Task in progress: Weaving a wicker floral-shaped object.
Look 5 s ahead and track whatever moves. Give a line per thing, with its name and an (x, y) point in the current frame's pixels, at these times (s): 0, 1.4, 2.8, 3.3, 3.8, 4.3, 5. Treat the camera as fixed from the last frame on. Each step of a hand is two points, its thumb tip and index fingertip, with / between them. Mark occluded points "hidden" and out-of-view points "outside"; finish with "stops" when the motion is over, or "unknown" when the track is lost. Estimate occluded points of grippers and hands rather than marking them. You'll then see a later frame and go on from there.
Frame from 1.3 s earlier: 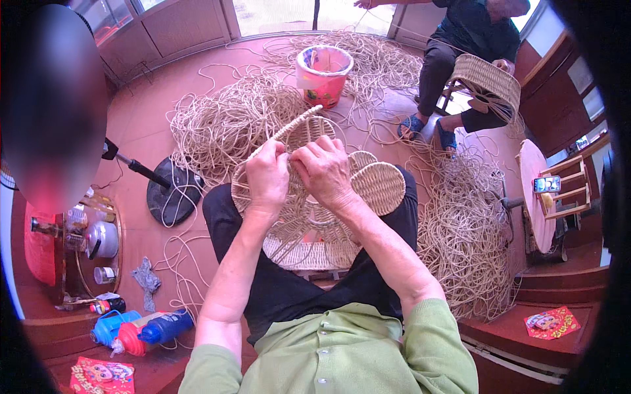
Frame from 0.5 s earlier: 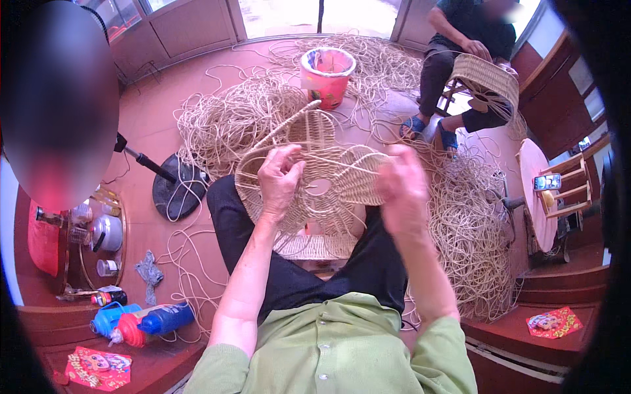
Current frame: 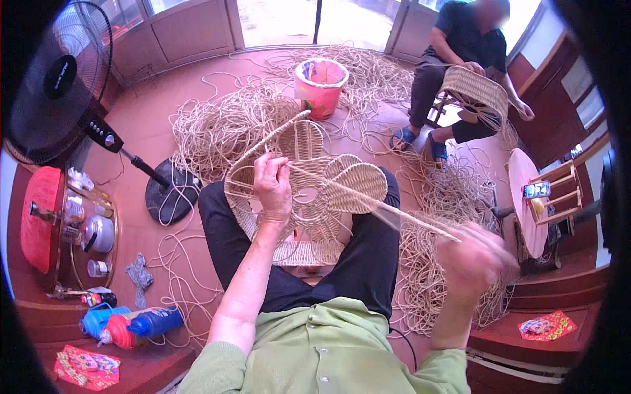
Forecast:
short wicker strand: (380, 205) (211, 147) (358, 143) (326, 149) (331, 144) (392, 161) (310, 140)
left hand: (286, 163)/(284, 159) (168, 165)/(189, 154) (307, 164)/(304, 153) (326, 155)/(311, 150) (324, 155)/(309, 148) (329, 155)/(317, 151) (329, 156)/(315, 144)
right hand: (474, 255)/(465, 271) (285, 154)/(291, 148) (405, 134)/(406, 141) (341, 142)/(349, 146) (344, 138)/(340, 142) (435, 131)/(443, 135) (310, 157)/(315, 149)

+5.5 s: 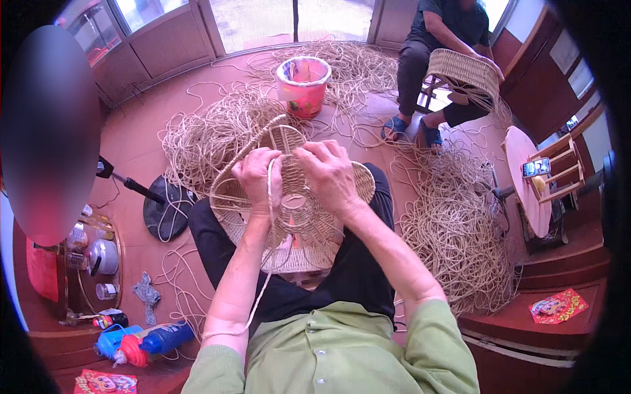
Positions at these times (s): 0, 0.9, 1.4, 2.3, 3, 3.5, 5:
short wicker strand: (270, 251) (289, 203) (216, 183) (226, 177) (250, 165) (252, 157) (325, 119)
left hand: (280, 159)/(278, 155) (254, 167)/(235, 152) (154, 195)/(145, 189) (269, 177)/(254, 156) (252, 163)/(248, 164) (258, 160)/(259, 159) (280, 152)/(278, 150)
right hand: (298, 174)/(291, 163) (293, 168)/(292, 162) (261, 167)/(266, 164) (280, 149)/(286, 147) (255, 183)/(259, 168) (257, 165)/(260, 148) (305, 135)/(309, 132)

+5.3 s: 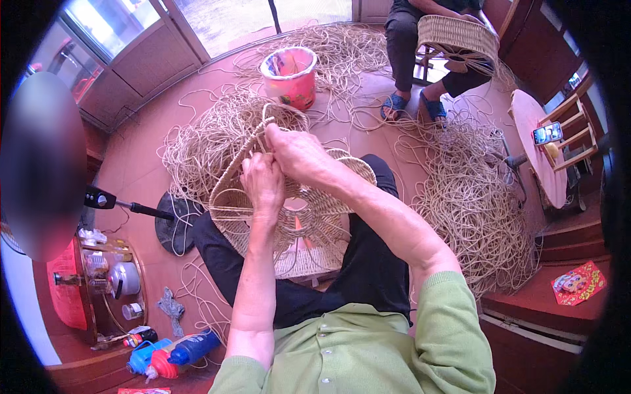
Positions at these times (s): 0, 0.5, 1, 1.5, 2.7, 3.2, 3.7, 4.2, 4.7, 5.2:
short wicker strand: (268, 116) (319, 117) (298, 148) (300, 147) (275, 137) (279, 138) (272, 135) (275, 146) (232, 169) (251, 170)
left hand: (275, 159)/(275, 158) (291, 163)/(286, 158) (305, 151)/(288, 153) (302, 158)/(292, 158) (272, 165)/(266, 161) (262, 145)/(253, 133) (253, 159)/(237, 138) (245, 168)/(237, 160) (131, 207)/(126, 196) (244, 170)/(244, 169)
right hand: (275, 152)/(278, 141) (347, 118)/(353, 116) (301, 151)/(309, 149) (320, 146)/(330, 149) (295, 156)/(298, 145) (282, 166)/(278, 159) (278, 171)/(276, 165) (278, 173)/(275, 165) (269, 171)/(269, 164) (261, 173)/(262, 167)

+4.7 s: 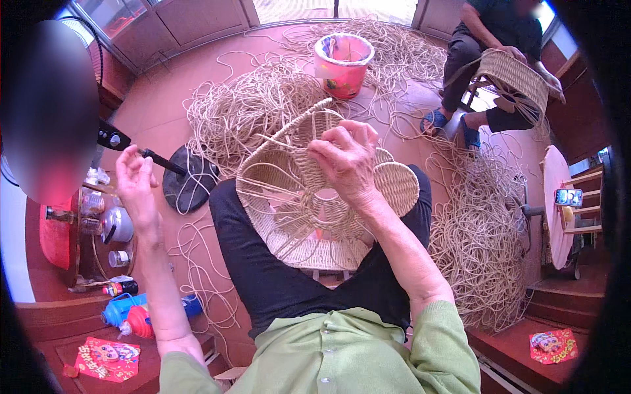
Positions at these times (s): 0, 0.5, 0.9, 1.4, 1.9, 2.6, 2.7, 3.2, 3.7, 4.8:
flower-shaped wicker basket: (321, 195) (319, 198) (320, 199) (318, 204) (325, 210) (324, 197) (331, 198) (331, 203) (332, 192) (331, 197)
short wicker strand: (276, 142) (294, 148) (292, 141) (304, 159) (239, 170) (287, 145) (295, 150) (321, 152) (334, 118) (344, 147)
left hand: (151, 156)/(148, 142) (285, 146)/(285, 145) (290, 148)/(286, 140) (289, 149)/(275, 141) (285, 155)/(282, 151) (285, 146)/(290, 145) (294, 151)/(300, 146) (309, 153)/(307, 137) (327, 137)/(324, 136) (329, 150)/(329, 148)
right hand: (314, 154)/(317, 148) (305, 155)/(308, 149) (307, 149)/(305, 144) (317, 169)/(324, 166) (263, 172)/(277, 170) (295, 157)/(302, 159) (300, 154)/(304, 162) (329, 150)/(323, 150) (336, 124)/(346, 121) (355, 151)/(358, 145)

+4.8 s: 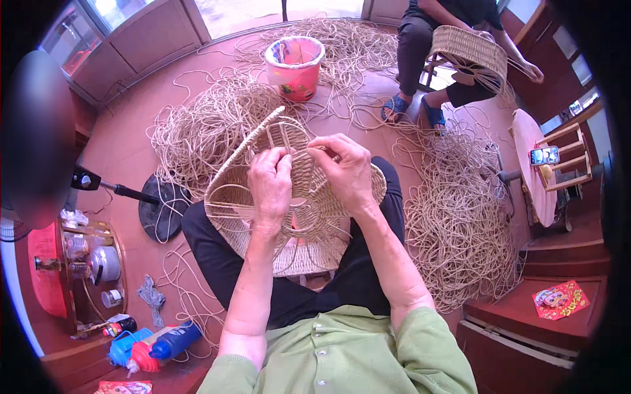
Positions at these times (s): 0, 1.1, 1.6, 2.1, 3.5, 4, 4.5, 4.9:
short wicker strand: (301, 150) (286, 136) (283, 134) (290, 135) (295, 151) (301, 158) (280, 158) (280, 158)
left hand: (286, 155)/(286, 153) (277, 160)/(274, 158) (276, 157)/(274, 156) (277, 160)/(278, 156) (279, 164)/(277, 160) (281, 166)/(281, 161) (251, 173)/(244, 160) (249, 183)/(249, 173)
right hand: (311, 152)/(313, 146) (280, 146)/(277, 148) (279, 142)/(277, 142) (284, 148)/(284, 143) (291, 154)/(291, 158) (311, 152)/(305, 154) (308, 145)/(303, 142) (316, 156)/(321, 155)

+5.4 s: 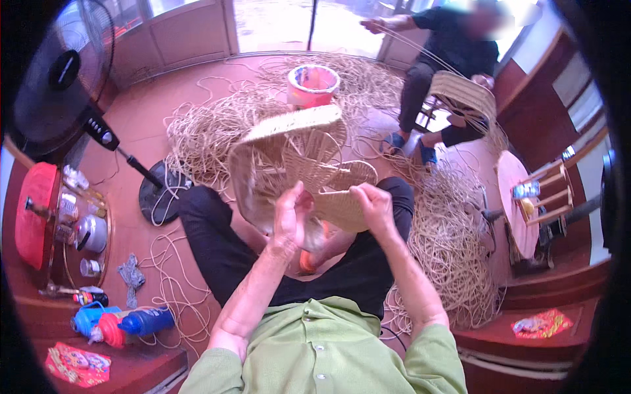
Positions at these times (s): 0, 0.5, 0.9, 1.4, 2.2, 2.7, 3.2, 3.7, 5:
flower-shaped wicker basket: (301, 175) (312, 206) (306, 206) (309, 207) (325, 204) (331, 205) (289, 214) stops
long wicker strand: hidden hidden hidden hidden (177, 268) (179, 270) (170, 265) (192, 212) (182, 278)
left hand: (296, 182)/(304, 187) (319, 208)/(307, 208) (261, 220)/(264, 219) (278, 262)/(267, 241) (229, 332)/(226, 328) (225, 309)/(222, 301) (252, 311)/(250, 308) (86, 289)/(83, 281) (72, 304)/(68, 291)
right hand: (351, 191)/(351, 194) (329, 288)/(325, 284) (347, 264)/(346, 258) (378, 227)/(378, 223) (387, 230)/(384, 229) (385, 223)/(385, 221) (259, 303)/(244, 284) (408, 122)/(402, 115) (243, 187)/(225, 169)

